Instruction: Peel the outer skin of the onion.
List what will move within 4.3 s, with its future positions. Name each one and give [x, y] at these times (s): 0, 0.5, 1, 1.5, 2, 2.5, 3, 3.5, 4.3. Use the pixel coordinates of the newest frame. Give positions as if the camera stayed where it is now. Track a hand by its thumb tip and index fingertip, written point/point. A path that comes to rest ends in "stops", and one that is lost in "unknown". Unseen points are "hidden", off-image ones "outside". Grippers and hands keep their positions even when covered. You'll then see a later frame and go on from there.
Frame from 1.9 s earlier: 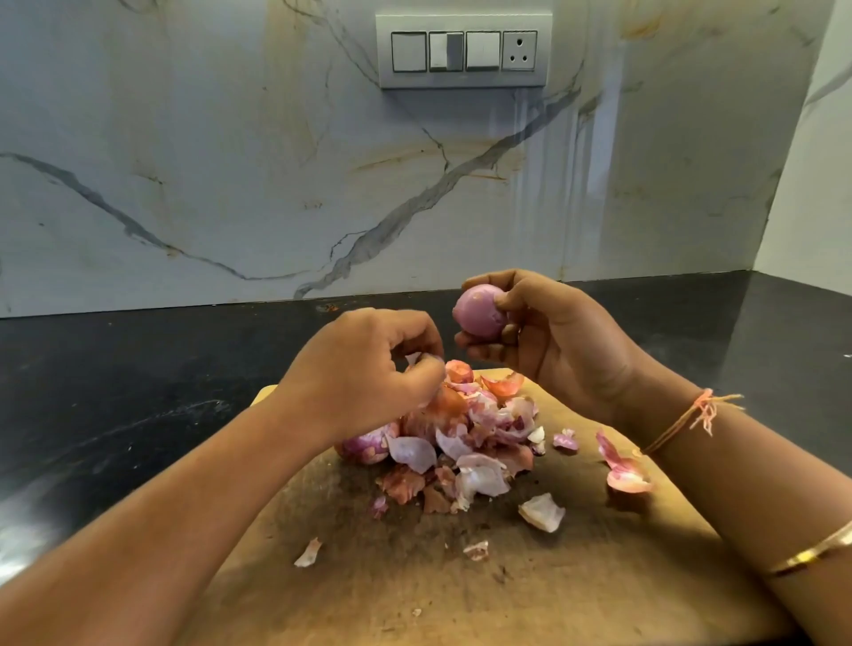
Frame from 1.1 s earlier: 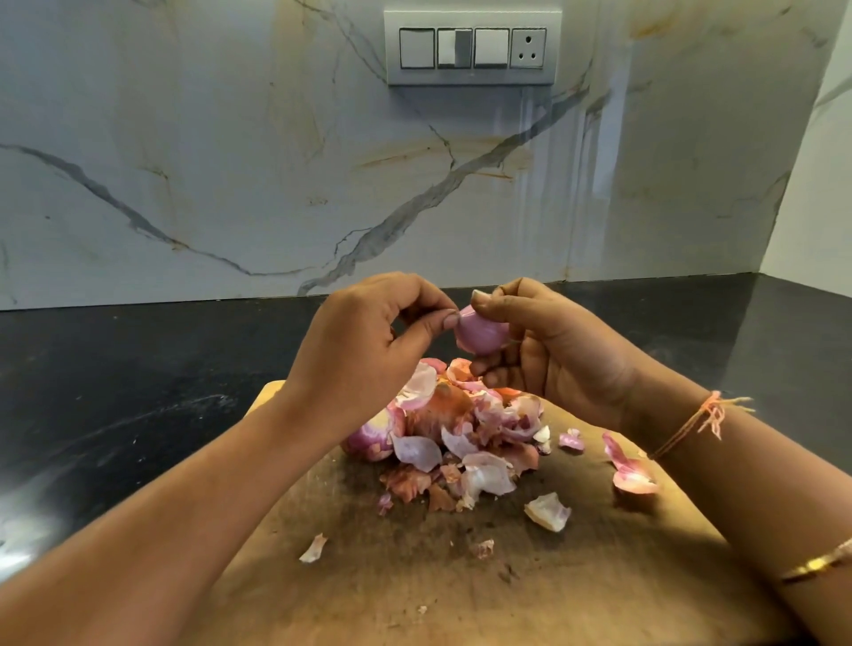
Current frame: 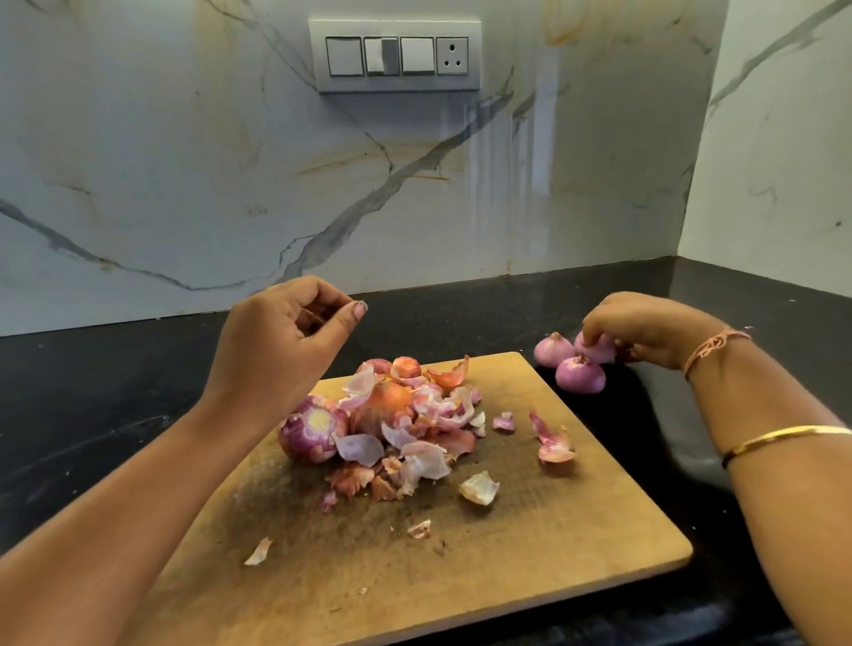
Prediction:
red onion: [313, 429] [313, 429] [313, 429] [301, 430] [289, 400] [387, 288] [388, 297] [380, 294] [374, 283]
left hand: [362, 304]/[354, 308] [362, 304]/[354, 307] [338, 295]/[330, 302] [317, 296]/[312, 303] [308, 256]/[300, 282] [362, 298]/[366, 270] [347, 290]/[362, 272] [350, 288]/[350, 291] [377, 304]/[361, 284]
right hand: [591, 346]/[581, 349] [582, 326]/[580, 331] [428, 338]/[412, 321] [301, 423]/[278, 375] [266, 418]/[276, 366] [403, 249]/[364, 273] [401, 260]/[358, 315] [402, 245]/[350, 317] [399, 239]/[371, 323]

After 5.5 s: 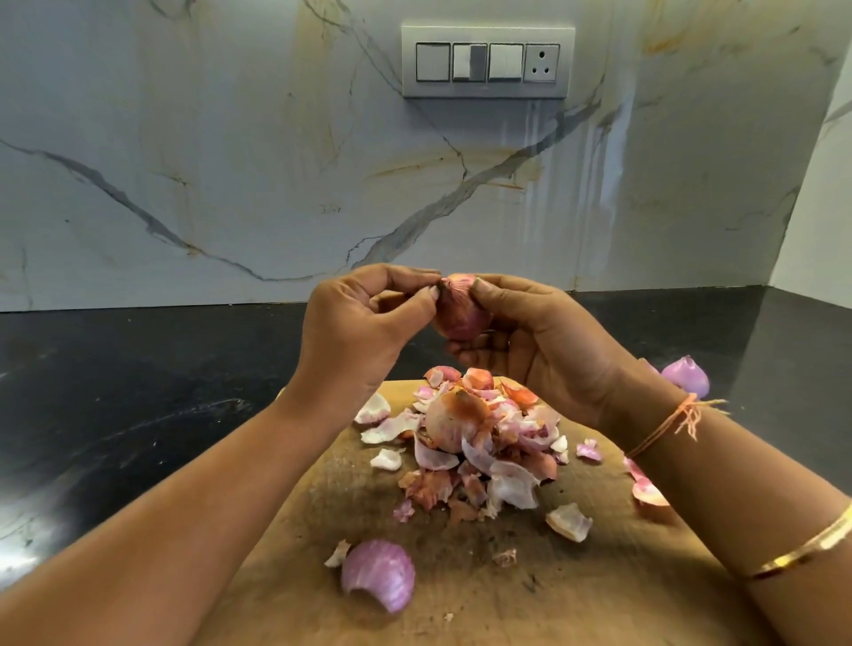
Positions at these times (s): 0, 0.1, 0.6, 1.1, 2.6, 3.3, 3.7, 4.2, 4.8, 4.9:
red onion: [461, 308] [460, 310] [463, 314] [468, 309] [490, 305] [489, 311] [489, 312] [484, 321] stops
left hand: [433, 289]/[443, 277] [433, 293]/[445, 282] [416, 279]/[429, 277] [451, 293]/[447, 291] [476, 330]/[464, 312] [491, 340]/[477, 285] [492, 344]/[477, 291] [476, 346]/[472, 309] [469, 326]/[447, 325] [466, 322]/[446, 317]
right hand: [469, 285]/[439, 288] [466, 292]/[437, 292] [467, 301]/[435, 319] [458, 298]/[456, 290] [496, 285]/[462, 317] [495, 288]/[465, 320] [494, 290]/[470, 319] [484, 294]/[458, 320] [497, 291]/[466, 315] [494, 293]/[460, 318]

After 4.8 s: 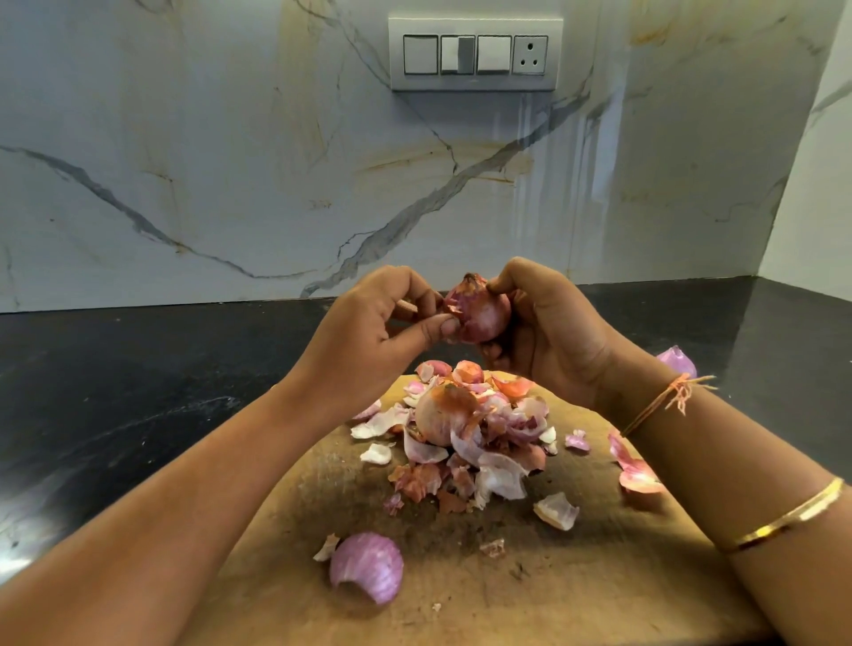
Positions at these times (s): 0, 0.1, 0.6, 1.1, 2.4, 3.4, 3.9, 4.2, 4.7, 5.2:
left hand: [457, 319]/[434, 319] [453, 315]/[433, 310] [433, 314]/[433, 302] [415, 308]/[419, 307] [452, 315]/[441, 299] [399, 292]/[411, 288] [474, 327]/[471, 272] [474, 330]/[463, 297] [454, 317]/[450, 301] [486, 345]/[455, 288]
right hand: [484, 284]/[455, 308] [481, 286]/[449, 311] [473, 291]/[449, 314] [481, 293]/[448, 317] [463, 282]/[441, 310] [471, 270]/[437, 329] [483, 264]/[452, 335] [482, 260]/[464, 344] [483, 248]/[460, 349] [472, 252]/[457, 351]

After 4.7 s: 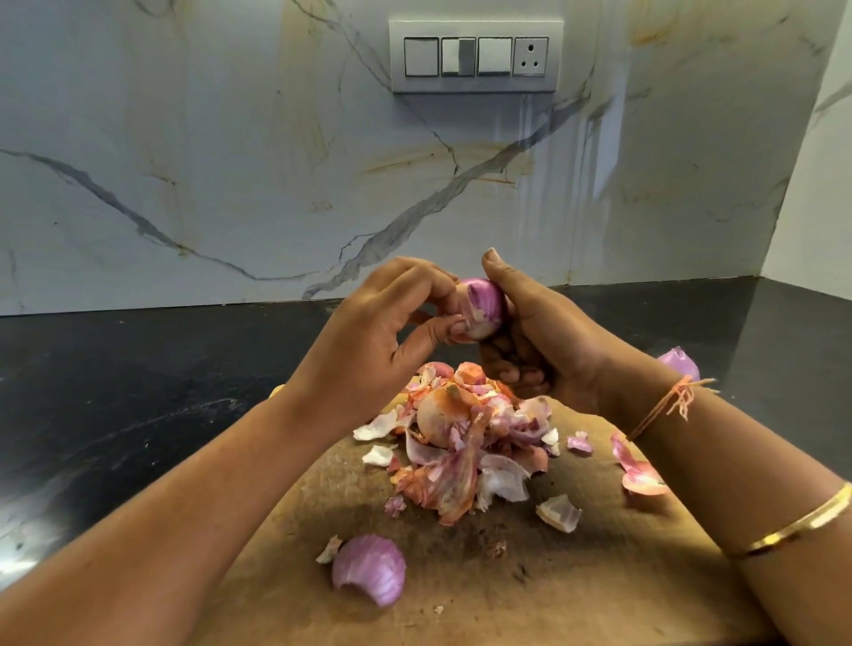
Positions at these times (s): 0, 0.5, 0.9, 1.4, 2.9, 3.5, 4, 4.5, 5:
red onion: [477, 308] [471, 312] [472, 313] [474, 307] [472, 311] [499, 294] [455, 301] [452, 307] [443, 318]
left hand: [456, 319]/[452, 303] [488, 347]/[457, 290] [470, 340]/[440, 321] [453, 312]/[428, 309] [454, 325]/[443, 315] [453, 358]/[449, 341] [417, 294]/[434, 291] [429, 292]/[434, 283] [413, 286]/[424, 284]
right hand: [485, 250]/[461, 351] [473, 254]/[459, 353] [470, 262]/[438, 312] [480, 276]/[448, 306] [468, 265]/[445, 312] [502, 268]/[466, 284] [449, 306]/[443, 274] [428, 325]/[428, 270] [435, 322]/[418, 291]

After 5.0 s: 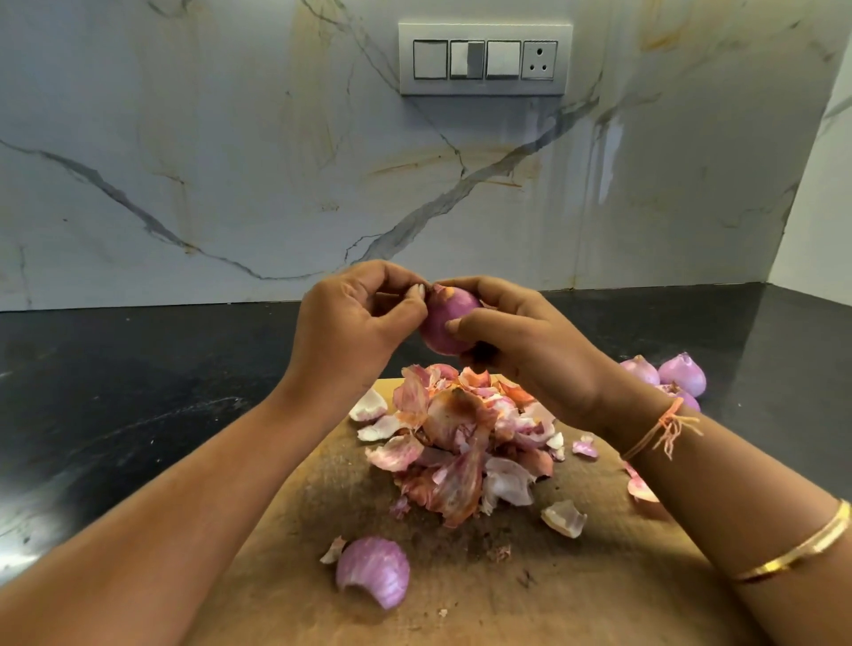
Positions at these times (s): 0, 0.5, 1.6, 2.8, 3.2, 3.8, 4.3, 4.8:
red onion: [450, 320] [457, 318] [458, 301] [473, 305] [470, 305] [479, 311] [471, 317] [462, 299]
left hand: [420, 287]/[431, 286] [446, 300]/[437, 297] [425, 280]/[429, 279] [442, 280]/[443, 281] [430, 290]/[437, 288] [449, 300]/[453, 285] [437, 302]/[444, 303] [421, 293]/[429, 291]
right hand: [442, 324]/[425, 292] [442, 324]/[430, 269] [455, 302]/[438, 283] [474, 289]/[444, 301] [475, 286]/[444, 297] [480, 290]/[436, 303] [470, 296]/[439, 306] [455, 289]/[448, 281]

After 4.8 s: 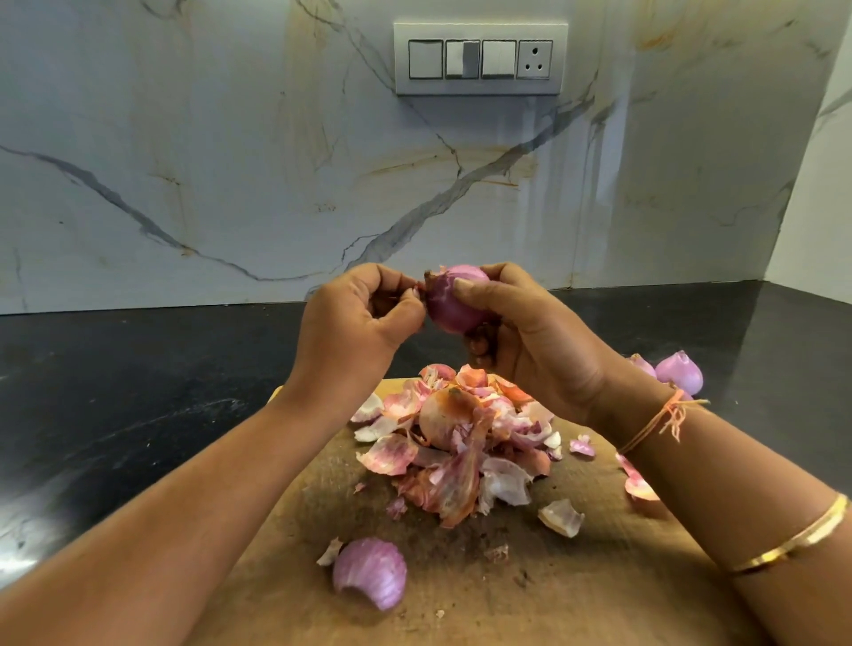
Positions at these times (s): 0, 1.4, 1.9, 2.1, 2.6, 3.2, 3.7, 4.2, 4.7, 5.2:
red onion: [458, 298] [473, 322] [469, 320] [451, 305] [470, 305] [477, 308] [480, 311] [470, 324] [449, 329] [471, 313]
left hand: [417, 293]/[424, 291] [448, 309]/[449, 314] [424, 299]/[433, 301] [410, 290]/[416, 293] [422, 297]/[425, 301] [418, 296]/[413, 302] [446, 298]/[457, 286] [447, 307]/[450, 307] [416, 285]/[418, 284] [437, 303]/[431, 311]
right hand: [450, 288]/[444, 281] [472, 292]/[440, 337] [464, 282]/[437, 348] [443, 277]/[416, 319] [477, 279]/[460, 336] [483, 275]/[447, 349] [489, 282]/[456, 338] [474, 297]/[444, 317] [466, 312]/[422, 308] [478, 298]/[451, 308]

